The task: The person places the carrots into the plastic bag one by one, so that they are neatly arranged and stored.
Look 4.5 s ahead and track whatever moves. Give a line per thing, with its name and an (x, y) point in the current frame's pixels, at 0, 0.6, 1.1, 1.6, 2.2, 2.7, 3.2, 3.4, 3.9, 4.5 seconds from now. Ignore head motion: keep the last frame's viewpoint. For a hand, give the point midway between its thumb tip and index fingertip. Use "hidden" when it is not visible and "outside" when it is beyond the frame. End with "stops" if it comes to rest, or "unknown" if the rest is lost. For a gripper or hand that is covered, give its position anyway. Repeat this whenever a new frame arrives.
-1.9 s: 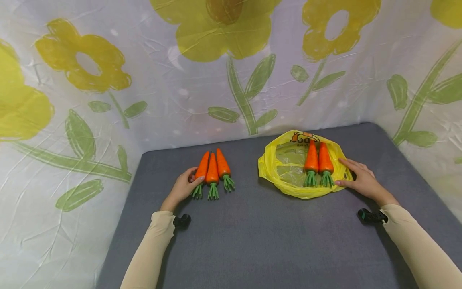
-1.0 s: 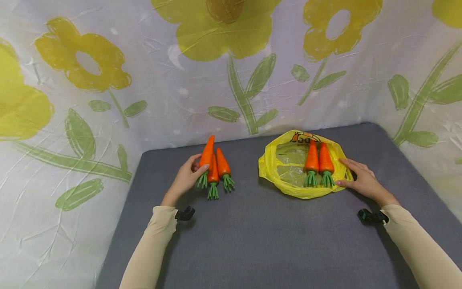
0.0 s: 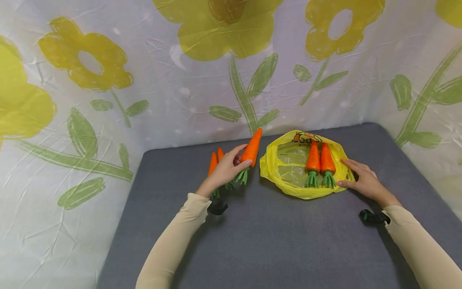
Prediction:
orange toy carrot with green leaves: (250, 153) (269, 153) (281, 150) (291, 152) (300, 157) (300, 163) (302, 160) stops
left hand: (246, 153) (264, 153) (275, 150) (287, 150) (297, 154) (296, 162) (300, 156) stops

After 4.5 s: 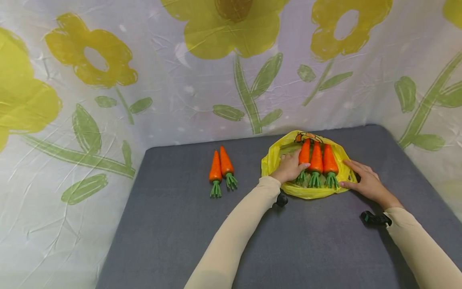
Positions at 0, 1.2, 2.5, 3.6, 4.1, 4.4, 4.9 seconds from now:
left hand: (300, 155) (299, 156) (225, 170) (209, 170) stops

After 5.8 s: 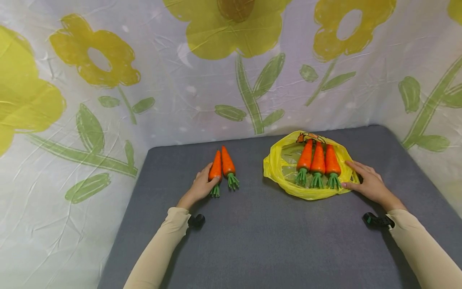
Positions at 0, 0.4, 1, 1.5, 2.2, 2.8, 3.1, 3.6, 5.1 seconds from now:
orange toy carrot with green leaves: (216, 170) (215, 170) (214, 164) (223, 159) (247, 151) (275, 153) (286, 157) (295, 159) (296, 158)
left hand: (212, 168) (212, 167) (211, 161) (220, 158) (244, 151) (272, 152) (282, 156) (290, 159) (290, 158)

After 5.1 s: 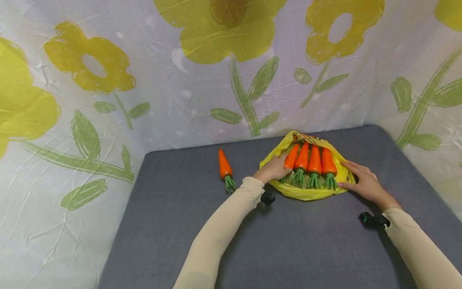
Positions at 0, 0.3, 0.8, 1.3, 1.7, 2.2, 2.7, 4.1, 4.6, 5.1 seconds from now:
left hand: (286, 160) (287, 157) (287, 158) (287, 158) (287, 157) (287, 157) (282, 155) (221, 161) (221, 165) (222, 165)

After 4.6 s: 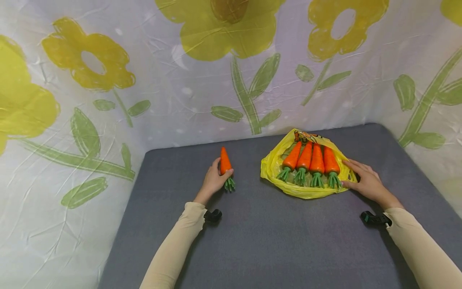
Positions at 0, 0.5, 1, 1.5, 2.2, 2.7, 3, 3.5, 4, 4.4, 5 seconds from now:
orange toy carrot with green leaves: (226, 165) (227, 165) (230, 162) (239, 158) (266, 152) (277, 153) (281, 153) (282, 153) stops
left hand: (222, 163) (223, 163) (226, 161) (236, 157) (263, 153) (274, 153) (278, 154) stops

